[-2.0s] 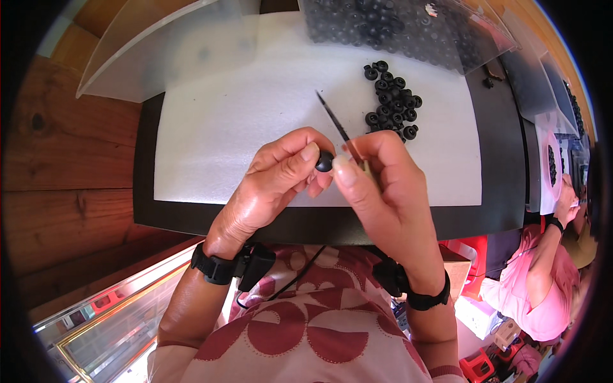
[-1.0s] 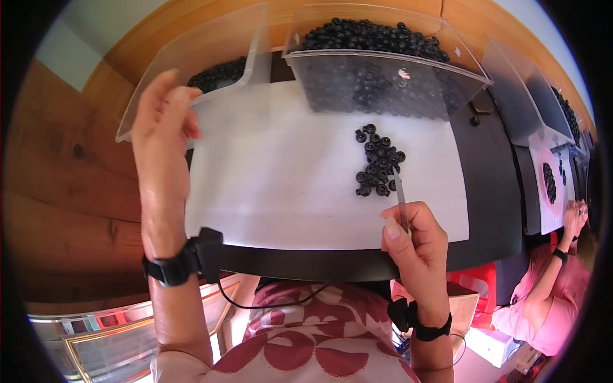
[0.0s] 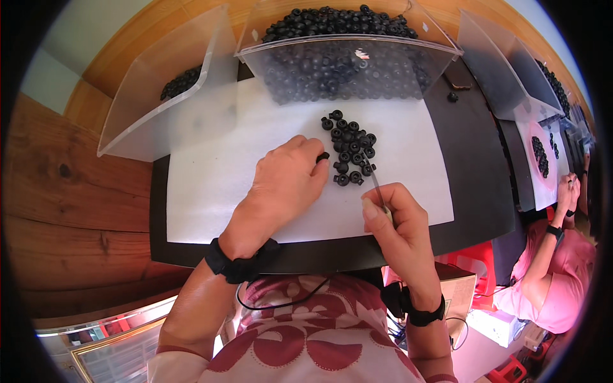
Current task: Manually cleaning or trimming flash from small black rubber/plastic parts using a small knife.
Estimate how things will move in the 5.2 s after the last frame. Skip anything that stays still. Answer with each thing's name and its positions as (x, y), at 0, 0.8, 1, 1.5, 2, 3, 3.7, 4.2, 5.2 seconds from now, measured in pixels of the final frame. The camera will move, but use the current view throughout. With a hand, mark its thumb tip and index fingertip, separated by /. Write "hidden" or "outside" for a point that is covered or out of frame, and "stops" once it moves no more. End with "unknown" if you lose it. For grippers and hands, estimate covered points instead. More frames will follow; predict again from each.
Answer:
small knife: (380, 196) (302, 199) (305, 206) (317, 176) (298, 181) (294, 200) (293, 200) (292, 198) (300, 174)
round black rubber part: (323, 157) (289, 204) (285, 203) (279, 198) (286, 190) (287, 185) (280, 179) (279, 178) (279, 186)
left hand: (324, 165)/(317, 159) (276, 193)/(282, 210) (270, 190)/(282, 216) (265, 180)/(283, 206) (270, 176)/(289, 192) (272, 178)/(290, 183) (257, 170)/(283, 185) (258, 171)/(281, 185) (261, 174)/(286, 184)
right hand: (366, 208)/(368, 203) (287, 215)/(298, 203) (283, 215)/(293, 205) (298, 199)/(307, 198) (294, 200)/(304, 194) (296, 214)/(306, 206) (298, 216)/(311, 199) (300, 214)/(310, 199) (292, 195)/(310, 183)

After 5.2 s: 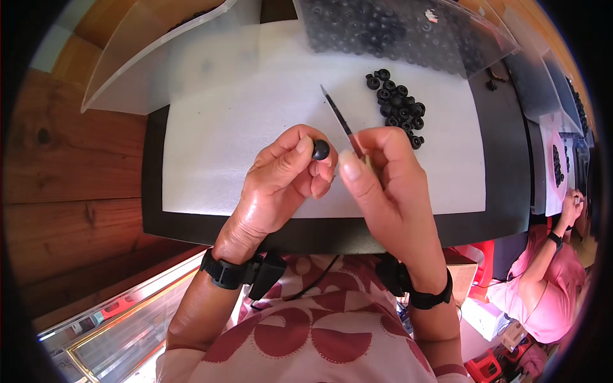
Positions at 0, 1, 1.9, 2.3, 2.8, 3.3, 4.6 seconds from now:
small knife: (351, 137) (451, 162) (421, 179) (378, 183) (341, 170) (320, 218) (344, 186)
round black rubber part: (382, 134) (382, 134) (366, 142) (331, 188) (315, 211) (301, 199) (305, 194)
left hand: (300, 132)/(327, 147) (230, 64)/(240, 53) (365, 148)/(361, 141) (322, 178)/(332, 172) (304, 200)/(324, 189) (280, 196)/(303, 185) (292, 184)/(308, 177)
right hand: (340, 163)/(360, 150) (430, 181)/(425, 173) (417, 189)/(420, 179) (360, 207)/(377, 189) (325, 201)/(336, 190) (328, 236)/(344, 220) (346, 210)/(359, 199)

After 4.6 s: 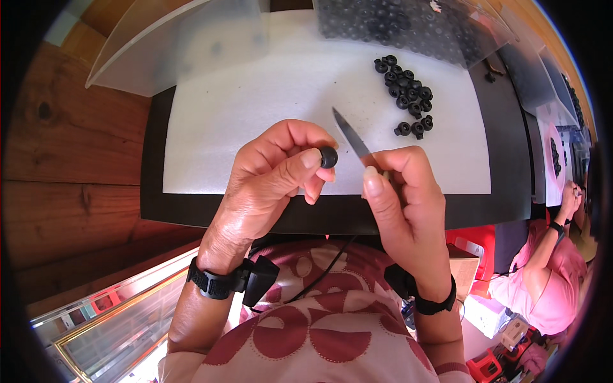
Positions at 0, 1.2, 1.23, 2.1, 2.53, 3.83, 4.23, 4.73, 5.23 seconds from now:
small knife: (363, 153) (467, 149) (472, 150) (416, 150) (385, 131) (364, 173) stops
round black rubber part: (403, 128) (403, 128) (403, 128) (374, 135) (360, 164) (341, 153) (341, 146) stops
left hand: (313, 147)/(326, 146) outside outside (374, 133)/(374, 131) (355, 157)/(361, 156) (324, 142)/(344, 145) (322, 136)/(343, 140) (318, 132)/(339, 135) (323, 135)/(346, 137)
right hand: (366, 176)/(377, 168) (453, 169)/(446, 167) (458, 169)/(450, 167) (430, 168)/(417, 166) (373, 156)/(373, 153) (370, 195)/(384, 181) stops

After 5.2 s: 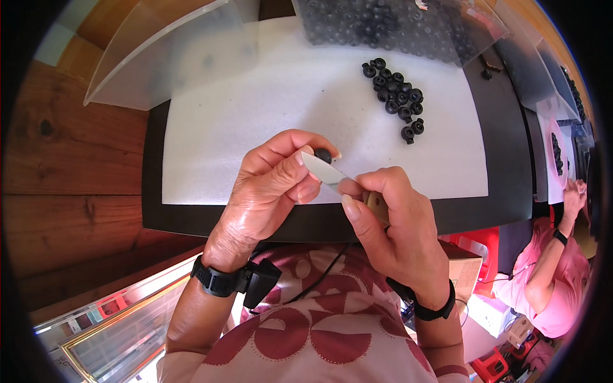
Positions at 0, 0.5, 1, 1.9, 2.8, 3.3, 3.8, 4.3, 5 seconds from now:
small knife: (345, 185) (348, 182) (351, 181) (354, 183) (351, 169) (371, 146) (374, 145) (375, 152) (461, 179)
round black rubber part: (323, 156) (327, 154) (331, 155) (339, 159) (338, 168) (332, 170) (332, 174) (292, 153) hidden
left hand: (303, 148)/(329, 147) (307, 144)/(333, 144) (308, 147)/(335, 150) (314, 150)/(330, 146) (322, 156)/(331, 151) (309, 153)/(328, 152) (311, 158)/(330, 155) (271, 132)/(295, 135) (340, 109)/(354, 100)
right hand: (351, 203)/(366, 189) (354, 202)/(371, 189) (357, 201)/(371, 189) (361, 202)/(375, 190) (359, 188)/(369, 180) (354, 171)/(363, 169) (347, 162)/(349, 181) (344, 180)/(344, 179) (437, 187)/(432, 190)

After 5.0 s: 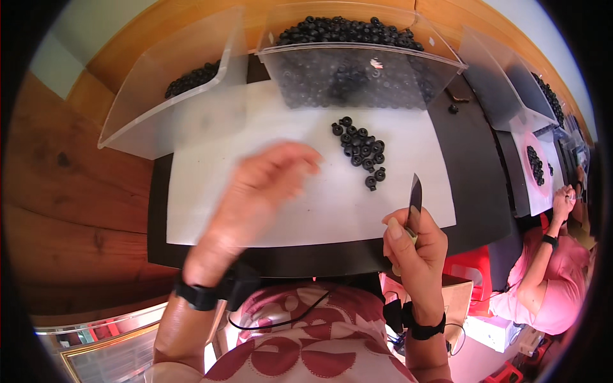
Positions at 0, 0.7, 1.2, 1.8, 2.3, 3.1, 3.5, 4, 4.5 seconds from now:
small knife: (414, 215) (425, 213) (348, 208) (314, 277) (331, 230) (311, 218) (309, 215) stops
round black rubber part: (371, 182) (337, 201) (301, 220) (286, 281) (289, 258) (291, 195) stops
left hand: (304, 172)/(315, 163) (363, 186)/(355, 180) (289, 208)/(307, 205) (267, 271)/(297, 275) (280, 238)/(303, 257) (273, 179)/(293, 189) (270, 185)/(292, 192) (272, 190)/(292, 194) (269, 183)/(292, 194)
right hand: (391, 225)/(389, 228) (404, 223)/(400, 225) (331, 231)/(335, 218) (288, 291)/(302, 287) (301, 252)/(315, 255) (319, 235)/(328, 219) (318, 233)/(328, 221) (316, 231)/(326, 219) (315, 230)/(323, 219)

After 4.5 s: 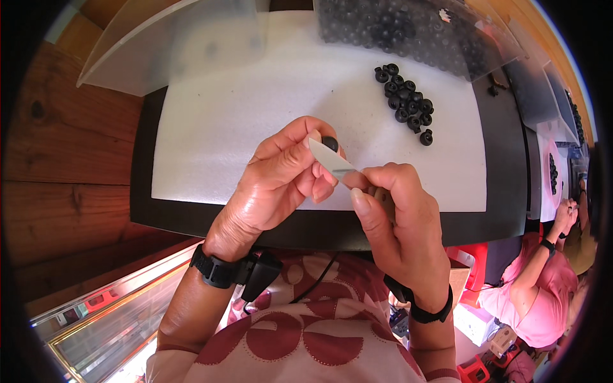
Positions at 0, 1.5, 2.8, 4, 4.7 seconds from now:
small knife: (348, 173) (356, 144) (414, 135) (479, 188) (416, 177)
round black rubber part: (329, 145) (335, 153) (314, 140) hidden hidden
round black rubber part: (426, 138) (426, 138) (426, 138) hidden (389, 164)
left hand: (305, 123)/(328, 143) (316, 130)/(338, 143) (279, 113)/(310, 123) (426, 147)/(421, 133) (399, 133)/(380, 169)
right hand: (357, 196)/(371, 183) (361, 167)/(372, 160) (395, 161)/(394, 167) (463, 198)/(459, 200) (388, 185)/(399, 157)

